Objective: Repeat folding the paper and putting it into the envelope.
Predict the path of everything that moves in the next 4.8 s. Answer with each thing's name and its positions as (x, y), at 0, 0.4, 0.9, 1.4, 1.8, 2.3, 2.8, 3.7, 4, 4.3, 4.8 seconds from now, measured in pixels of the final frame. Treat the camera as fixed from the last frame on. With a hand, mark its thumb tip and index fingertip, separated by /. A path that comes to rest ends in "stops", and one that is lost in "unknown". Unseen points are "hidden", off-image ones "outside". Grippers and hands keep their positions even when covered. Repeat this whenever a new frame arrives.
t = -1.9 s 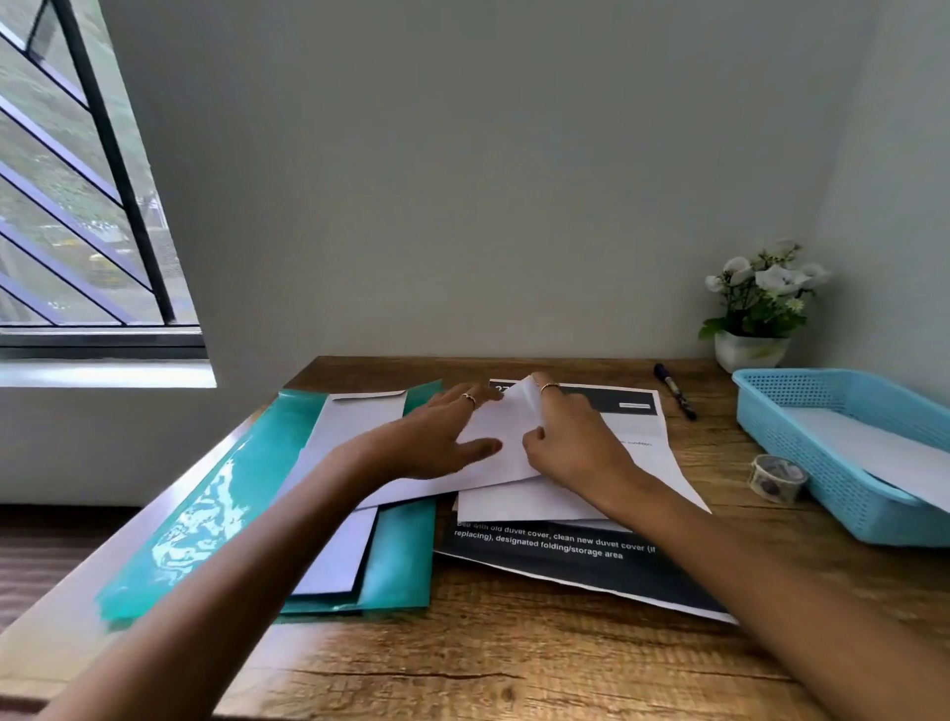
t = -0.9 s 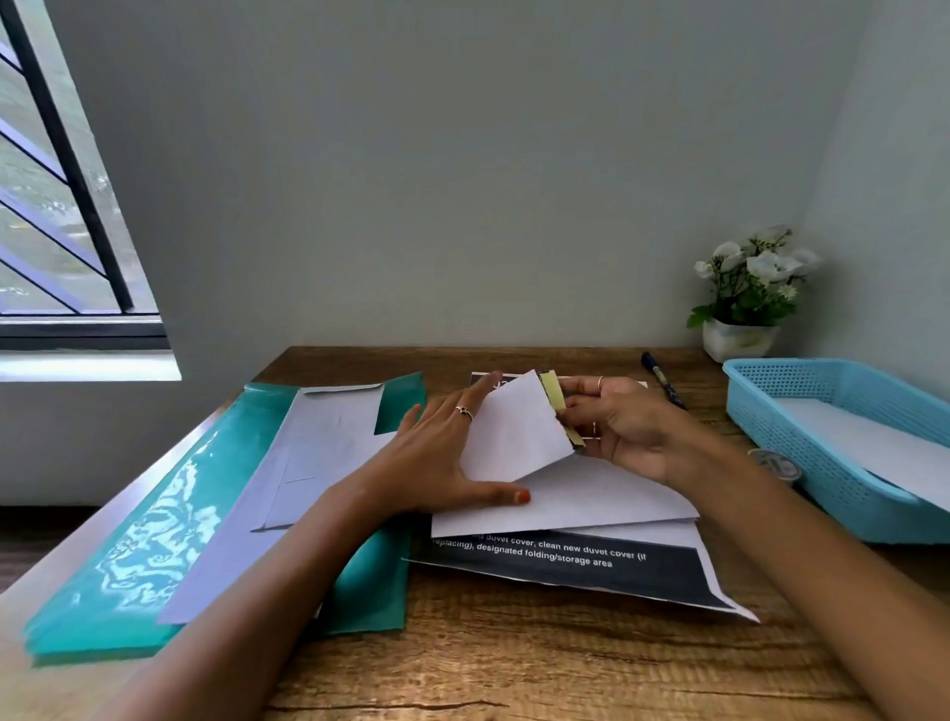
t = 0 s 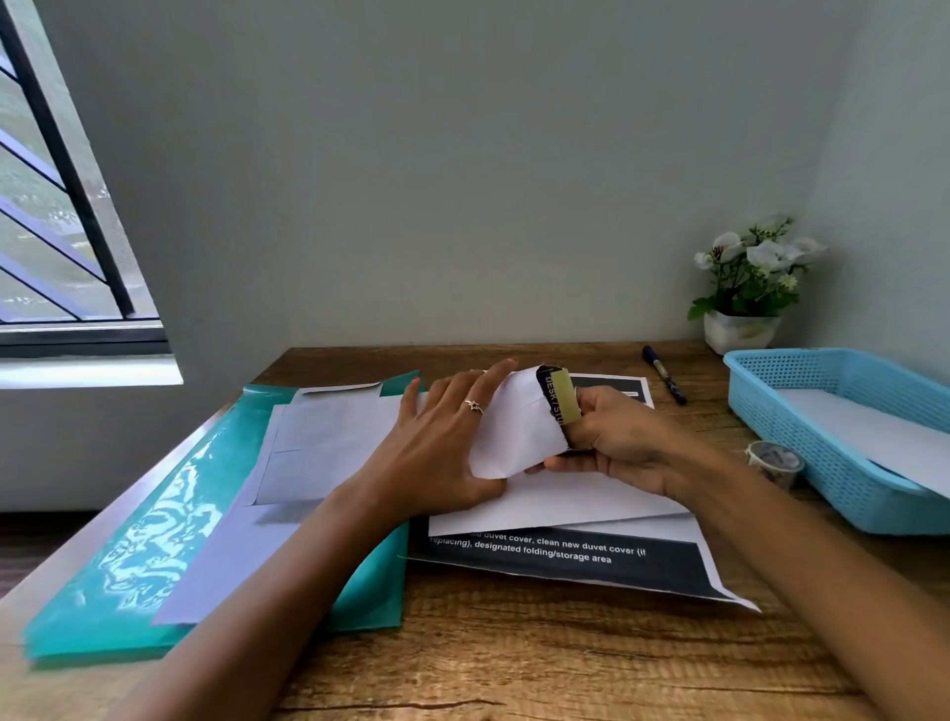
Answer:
long white envelope: (416, 439) (404, 438) (397, 439) (416, 414) (419, 418) (426, 430) (406, 421) (389, 396) (348, 391) (313, 398) (330, 393)
folded white paper: (558, 494) (558, 494) (558, 494) (558, 494) (558, 494) (558, 494) (558, 494) (559, 494) (582, 457) (584, 384) (561, 436)
left hand: (510, 478)/(508, 353) (497, 476)/(499, 357) (496, 468)/(499, 359) (492, 464)/(488, 348) (485, 457)/(475, 348) (481, 463)/(485, 362) (462, 452)/(455, 362) (446, 433)/(424, 331) (389, 418)/(374, 327) (366, 426)/(345, 332) (389, 439)/(369, 332)
right hand: (538, 440)/(518, 424) (535, 418)/(543, 374) (542, 393)/(514, 406) (532, 404)/(514, 402) (530, 388)/(503, 390) (520, 412)/(493, 407) (589, 368)/(573, 391) (571, 490)/(564, 464) (599, 447)/(593, 435) (619, 396)/(607, 371) (600, 435)/(579, 416)

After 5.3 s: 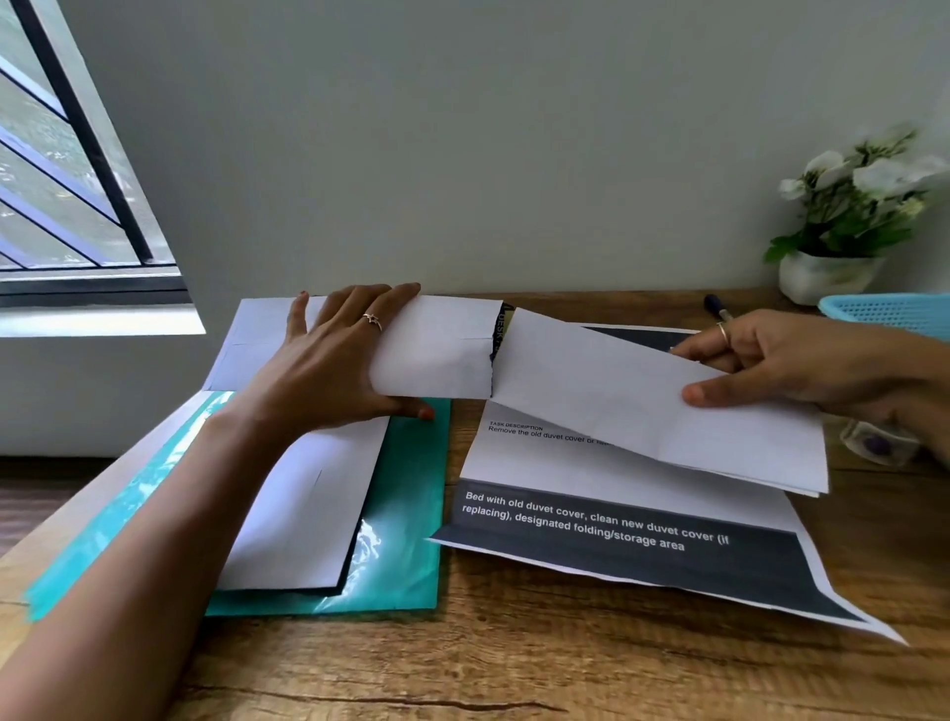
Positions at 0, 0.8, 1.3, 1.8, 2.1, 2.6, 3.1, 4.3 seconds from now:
long white envelope: (364, 346) (430, 375) (421, 368) (428, 373) (436, 376) (412, 359) (422, 372) (494, 455)
folded white paper: (658, 398) (609, 404) (596, 364) hidden hidden hidden hidden hidden
left hand: (434, 412)/(414, 277) (490, 426)/(490, 313) (502, 425)/(472, 307) (521, 427)/(486, 313) (527, 433)/(499, 318) (500, 404)/(463, 290) (516, 431)/(478, 306) (575, 314)/(583, 282)
right hand: (686, 406)/(648, 383) (629, 332)/(625, 359) (630, 353)/(639, 347) (575, 320)/(545, 374) (580, 317)/(521, 358) (596, 317)/(572, 348) (545, 388)/(556, 352) (649, 330)/(637, 309)

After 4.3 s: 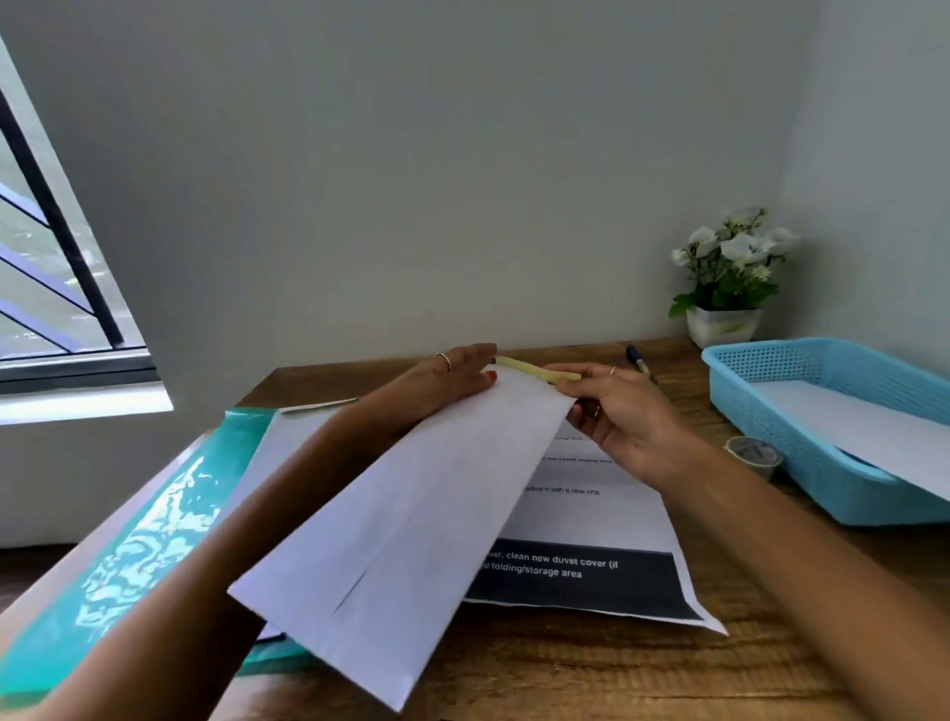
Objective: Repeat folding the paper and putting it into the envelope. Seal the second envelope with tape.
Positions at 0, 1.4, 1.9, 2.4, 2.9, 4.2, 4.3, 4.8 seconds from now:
long white envelope: (430, 505) (543, 382) (466, 402) (485, 436) (485, 444) (495, 454) stops
roll of patterned tape: (753, 458) (753, 458) (753, 458) (753, 458) (741, 469) (549, 397) (545, 400) (536, 399)
left hand: (490, 377)/(500, 348) (400, 328)/(417, 350) (458, 404)/(462, 401) (455, 407)/(447, 418) (451, 419)/(422, 453) (531, 384)/(561, 350) (527, 385)/(556, 354) (516, 382)/(551, 363)
right hand: (553, 386)/(542, 370) (554, 384)/(544, 356) (465, 453)/(467, 430) (680, 401)/(690, 407) (716, 444)/(735, 438) (563, 393)/(553, 357) (556, 394)/(539, 356) (547, 401)/(540, 385)

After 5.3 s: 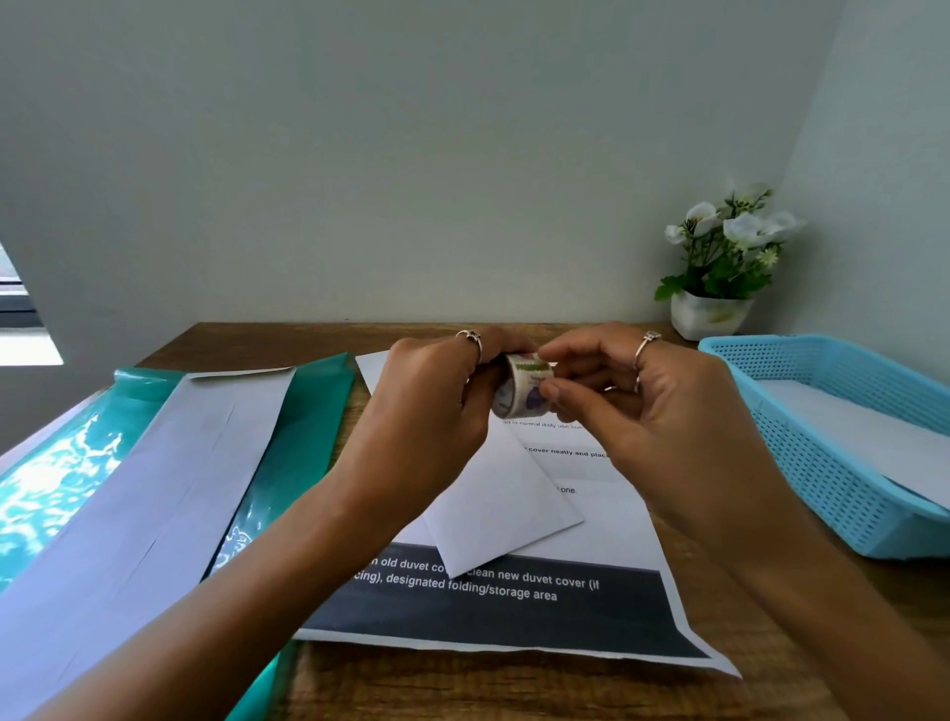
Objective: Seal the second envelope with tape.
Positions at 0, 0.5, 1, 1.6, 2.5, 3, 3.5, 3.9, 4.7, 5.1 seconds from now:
roll of patterned tape: (521, 385) (517, 392) (526, 403) (516, 399) (503, 409) (497, 412) (512, 410) (537, 417) (689, 445) (687, 448)
stamp-like piece of tape: hidden hidden hidden hidden hidden (524, 398) (559, 380) (589, 375) (662, 424) (570, 436)
left hand: (491, 360)/(532, 337) (493, 371)/(529, 352) (494, 383)/(550, 365) (490, 382)/(538, 369) (495, 406)/(510, 408) (478, 411)/(504, 414) (508, 403)/(522, 411) (526, 415)/(542, 404) (511, 482)/(486, 409) (513, 502)/(478, 420)
right hand: (540, 383)/(531, 355) (551, 390)/(542, 372) (552, 395)/(552, 387) (531, 394)/(523, 366) (534, 416)/(525, 403) (533, 413)/(522, 406) (538, 394)/(551, 374) (549, 412)/(571, 365) (667, 458)/(647, 405) (553, 472)/(555, 423)

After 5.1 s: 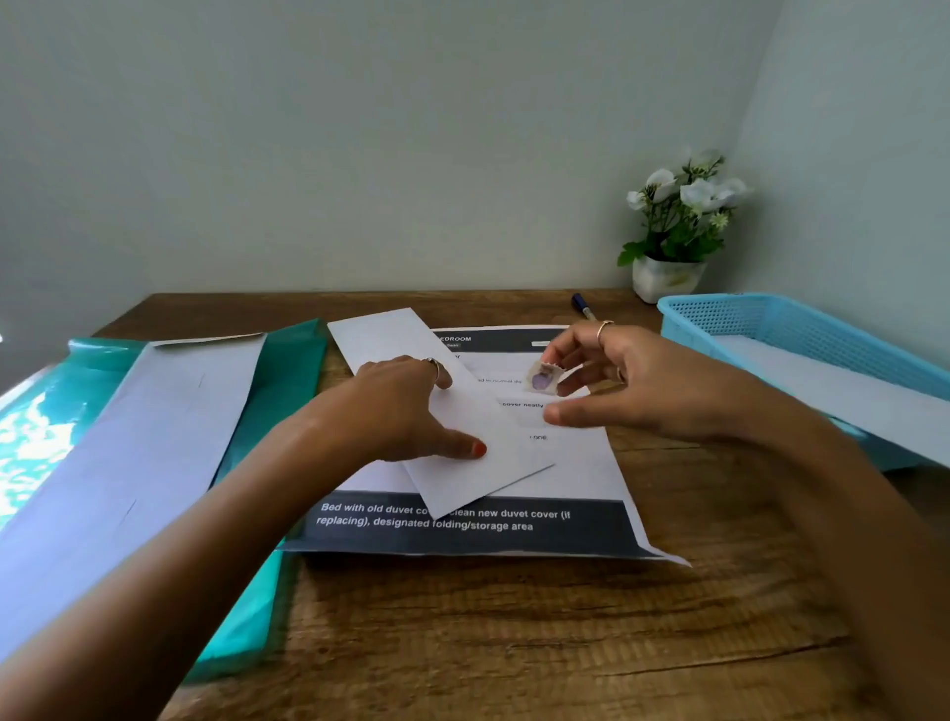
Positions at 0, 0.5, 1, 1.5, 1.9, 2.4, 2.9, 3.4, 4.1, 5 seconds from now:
stamp-like piece of tape: (543, 378) (526, 427) (518, 444) stops
left hand: (491, 445)/(455, 375) (497, 456)/(460, 381) (496, 455)/(459, 383) (497, 457)/(460, 382) (495, 456)/(461, 383) (497, 457)/(462, 384) (505, 435)/(462, 382) (514, 466)/(456, 391) (514, 463)/(457, 388) (426, 354)/(365, 330)
right hand: (529, 409)/(529, 368) (513, 430)/(508, 420) (507, 448)/(500, 439) (510, 449)/(502, 440) (507, 452)/(497, 441) (504, 450)/(489, 437) (503, 447)/(477, 409) (491, 441)/(489, 412) (493, 434)/(500, 414) (487, 430)/(477, 390)

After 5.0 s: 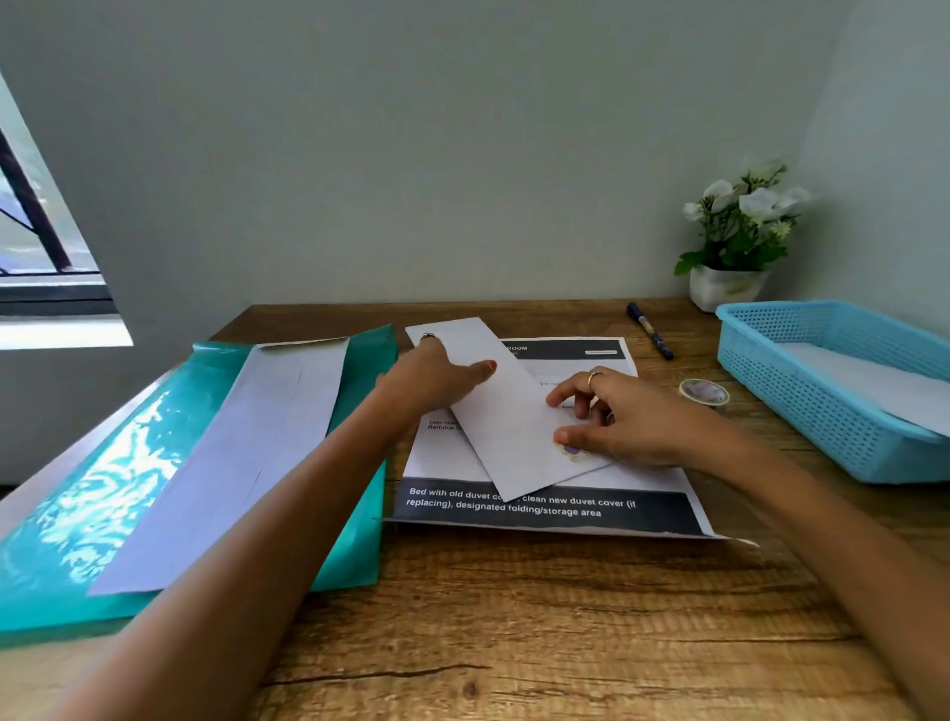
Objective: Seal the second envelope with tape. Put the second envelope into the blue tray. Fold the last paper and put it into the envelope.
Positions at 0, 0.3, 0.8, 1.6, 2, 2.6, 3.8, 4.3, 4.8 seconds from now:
long white envelope: (502, 404) (512, 382) (509, 321) (735, 301) outside outside (862, 376) stops
stamp-like piece of tape: (573, 447) (572, 449) (590, 369) (901, 383) outside hidden hidden hidden hidden
left hand: (491, 360)/(434, 338) (483, 341)/(462, 293) (465, 310)/(459, 279) (619, 286)/(607, 239) (633, 299)/(621, 269) (613, 314)/(610, 293) (475, 352)/(477, 339) (333, 406)/(268, 378) (348, 425)/(262, 374)
right hand: (548, 429)/(537, 394) (548, 429)/(537, 394) (594, 342)/(578, 348) (893, 360)/(867, 353) outside outside (700, 291)/(714, 314) (435, 397)/(455, 400) (363, 490)/(335, 469)

